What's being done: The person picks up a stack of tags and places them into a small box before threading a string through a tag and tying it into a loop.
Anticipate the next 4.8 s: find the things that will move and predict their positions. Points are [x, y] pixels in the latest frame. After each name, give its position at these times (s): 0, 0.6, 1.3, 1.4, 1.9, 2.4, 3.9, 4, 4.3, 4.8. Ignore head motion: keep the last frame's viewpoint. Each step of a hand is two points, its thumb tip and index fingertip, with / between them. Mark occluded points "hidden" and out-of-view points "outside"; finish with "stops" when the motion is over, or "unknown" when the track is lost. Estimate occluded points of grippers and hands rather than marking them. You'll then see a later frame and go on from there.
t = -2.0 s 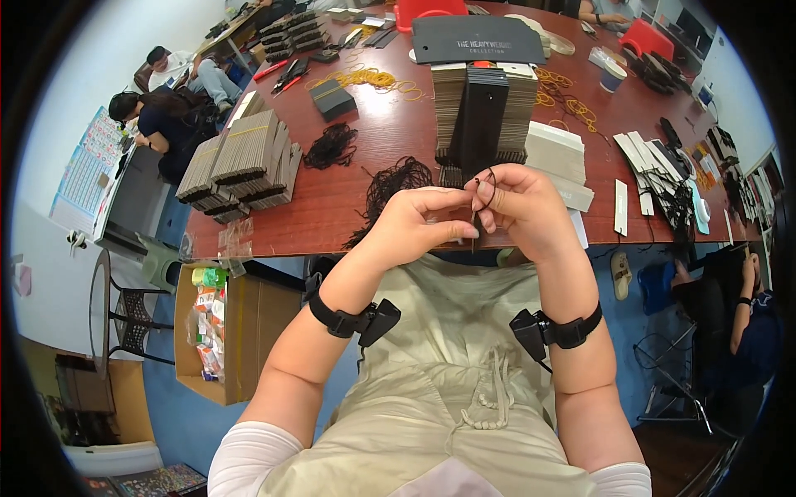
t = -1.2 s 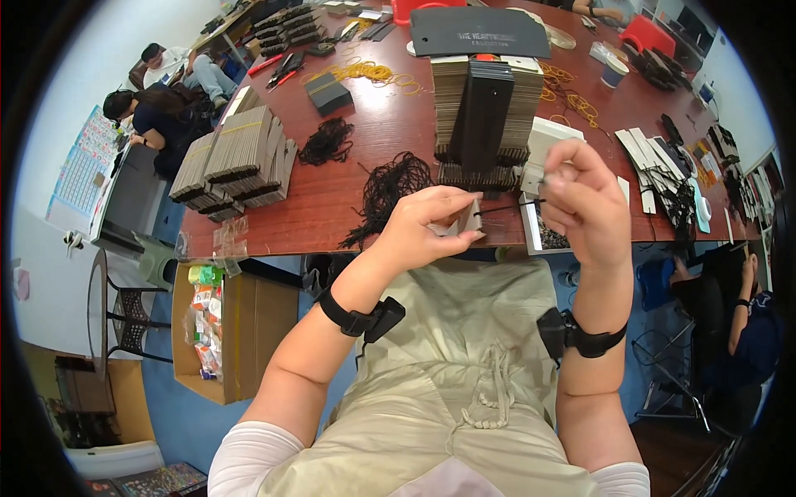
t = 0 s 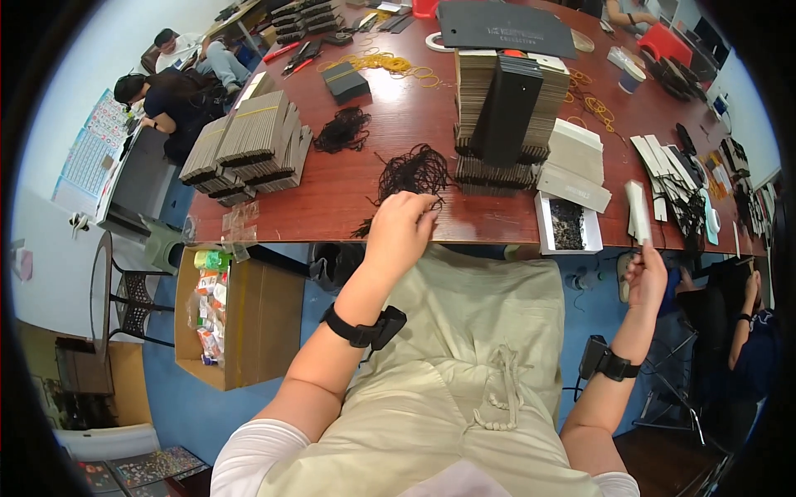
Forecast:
grey paper hang tag: [638, 211] [618, 213] stops
black string loop: hidden [436, 217] [475, 206] [472, 213] [501, 225] [461, 231] [491, 237] [492, 237] [491, 242] [491, 224]
left hand: [430, 214]/[429, 199] [453, 214]/[459, 206] [444, 218]/[451, 214] [447, 214]/[458, 209] [437, 197]/[450, 228] [446, 191]/[460, 200] [485, 247]/[494, 268] [485, 247]/[496, 269] [484, 244]/[497, 258] [481, 235]/[479, 235]
right hand: [650, 241]/[641, 249] [469, 235]/[469, 194] [501, 195]/[499, 187] [498, 200]/[495, 190] [512, 207]/[511, 197] [482, 286]/[480, 277] [501, 235]/[488, 231] [501, 236]/[487, 233] [496, 239]/[484, 236] [566, 218]/[567, 211]

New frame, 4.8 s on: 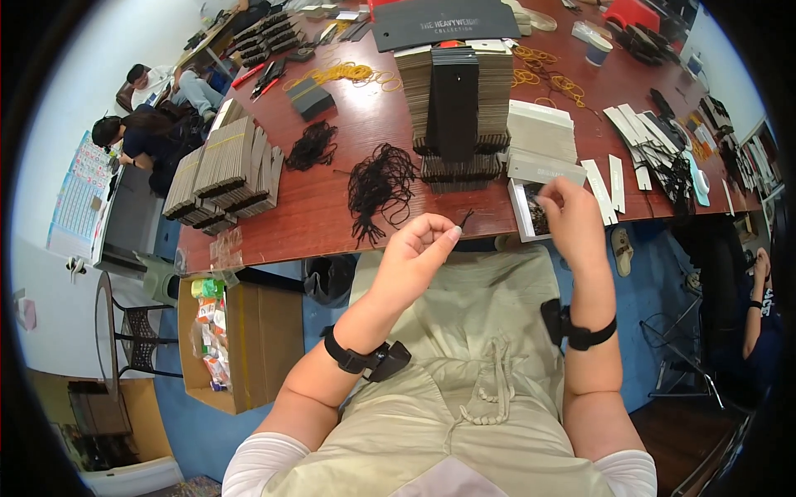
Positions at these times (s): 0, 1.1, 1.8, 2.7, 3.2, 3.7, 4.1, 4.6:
black string loop: [464, 220] [469, 221] [473, 228] [470, 232] [459, 228] [464, 226] [469, 244] [458, 243]
right hand: [545, 203]/[546, 196] [496, 225]/[494, 216] [492, 216]/[485, 214] [481, 226]/[475, 218] [471, 230]/[466, 221] [468, 235]/[460, 216] [477, 233]/[477, 227] [453, 260]/[456, 254]

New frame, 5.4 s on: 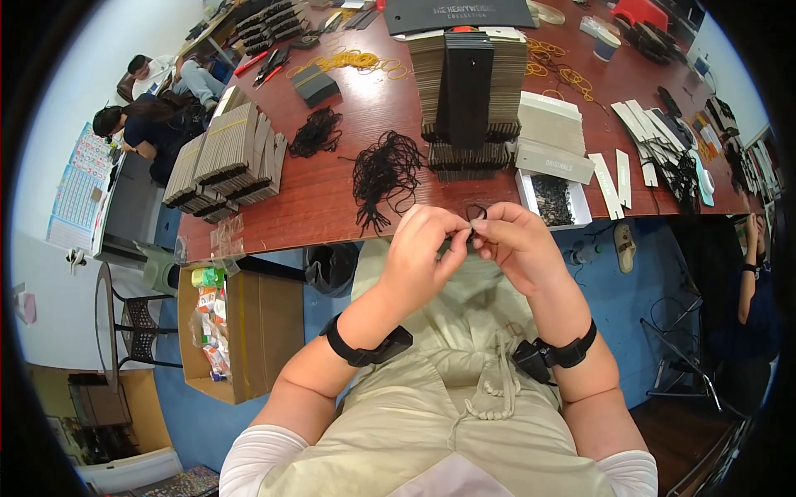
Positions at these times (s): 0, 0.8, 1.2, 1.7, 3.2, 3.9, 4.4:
grey paper hang tag: [556, 160] [556, 160] [556, 160] [556, 160] [547, 157] [484, 99] [489, 135]
black string loop: [475, 214] [488, 211] [478, 214] [467, 230] [474, 252] [479, 197] [519, 83]
left hand: [461, 235]/[459, 227] [457, 235]/[456, 233] [454, 218]/[462, 223] [452, 224]/[458, 230] [468, 225]/[472, 245] [465, 179]/[475, 174] [486, 62]/[501, 60]
right hand: [480, 224]/[484, 224] [479, 231]/[487, 232] [481, 228]/[488, 225] [475, 241]/[470, 232] [553, 179]/[548, 152] [482, 107]/[493, 82] [479, 105]/[492, 85]

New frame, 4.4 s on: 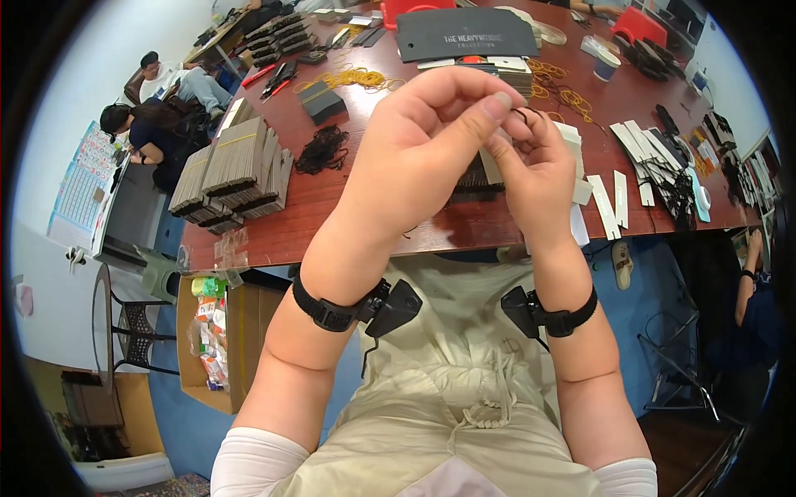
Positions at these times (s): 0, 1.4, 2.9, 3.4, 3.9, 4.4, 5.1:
grey paper hang tag: [493, 164] [448, 193] [437, 223] [447, 215] [445, 223] [449, 235] [629, 195]
black string loop: [524, 117] [438, 171] [447, 183] [455, 188] [470, 206] [483, 225] [644, 233]
left hand: [493, 97]/[507, 94] [427, 171]/[432, 166] [436, 184]/[440, 171] [454, 231]/[458, 198] [450, 237]/[453, 201] [460, 248]/[464, 211] [408, 222]/[409, 212]
right hand: [484, 133]/[497, 114] [475, 174]/[486, 162] [446, 195]/[437, 173] [462, 183]/[454, 178] [526, 143]/[517, 147] [542, 162]/[531, 156] [650, 225]/[643, 229]

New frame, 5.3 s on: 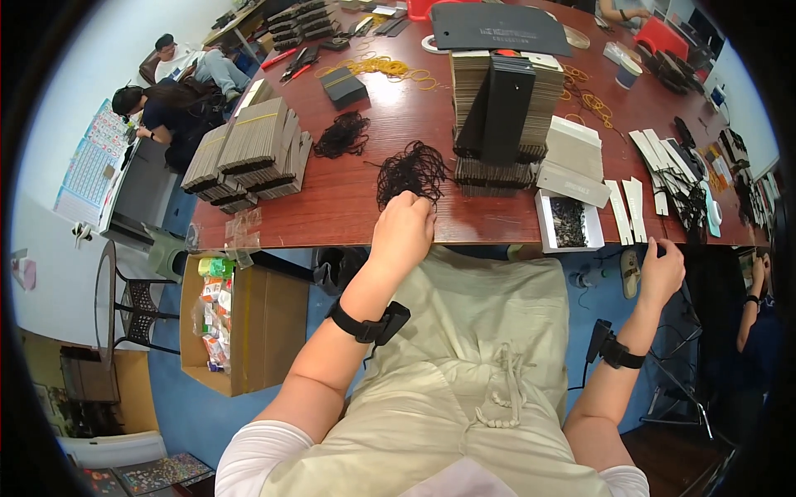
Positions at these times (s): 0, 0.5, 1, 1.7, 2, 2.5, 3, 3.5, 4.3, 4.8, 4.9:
black string loop: hidden [439, 224] [448, 220] [430, 233] [408, 222] [424, 221] [462, 203] [467, 237] [492, 234] stops
left hand: [431, 216]/[426, 213] [439, 211]/[430, 209] [445, 205]/[440, 197] [414, 181]/[422, 172] [391, 172]/[401, 164] [411, 181]/[411, 171] [436, 191]/[434, 180] [468, 218]/[462, 208] [477, 252]/[470, 217] [481, 260]/[479, 228] [483, 259]/[481, 227]
right hand: [655, 239]/[661, 241] [474, 234]/[476, 229] [446, 226]/[455, 206] [454, 245]/[463, 202] [461, 251]/[457, 217] [490, 245]/[482, 217] [492, 208]/[469, 216] [467, 259]/[472, 266] [498, 231]/[481, 228] [507, 222]/[489, 219] [505, 223]/[487, 220]

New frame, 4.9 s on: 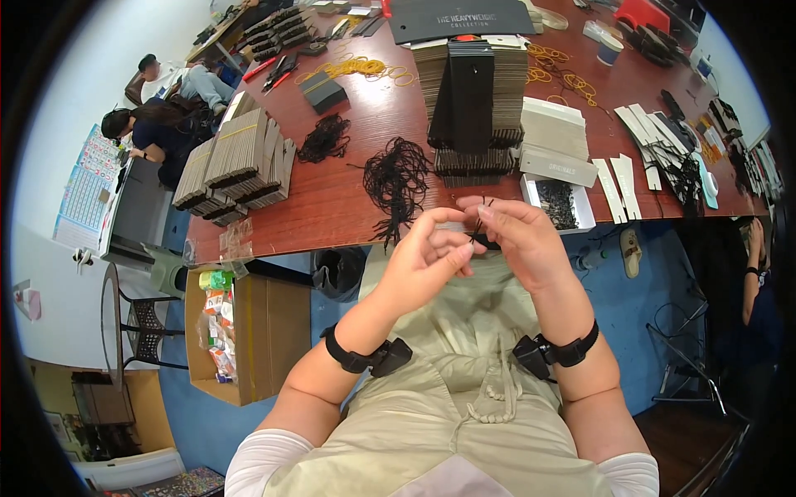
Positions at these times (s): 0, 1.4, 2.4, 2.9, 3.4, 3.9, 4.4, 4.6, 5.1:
black string loop: [479, 226] [486, 217] [482, 218] [486, 231] [469, 252] [482, 218] [486, 220] [486, 223] [494, 219]
left hand: [468, 248]/[464, 217] [473, 228]/[475, 222] [470, 226]/[471, 223] [477, 232]/[480, 228] [471, 235]/[472, 233] [466, 231]/[465, 223] [462, 235]/[465, 224] [463, 240]/[466, 231] [461, 229]/[462, 225]
right hand: [487, 210]/[469, 209] [518, 206]/[519, 204] [491, 221]/[487, 226] [488, 222]/[483, 216] [470, 264]/[471, 254] [478, 234]/[482, 230] [488, 225]/[498, 226] [486, 229]/[498, 228] [485, 237]/[495, 235]

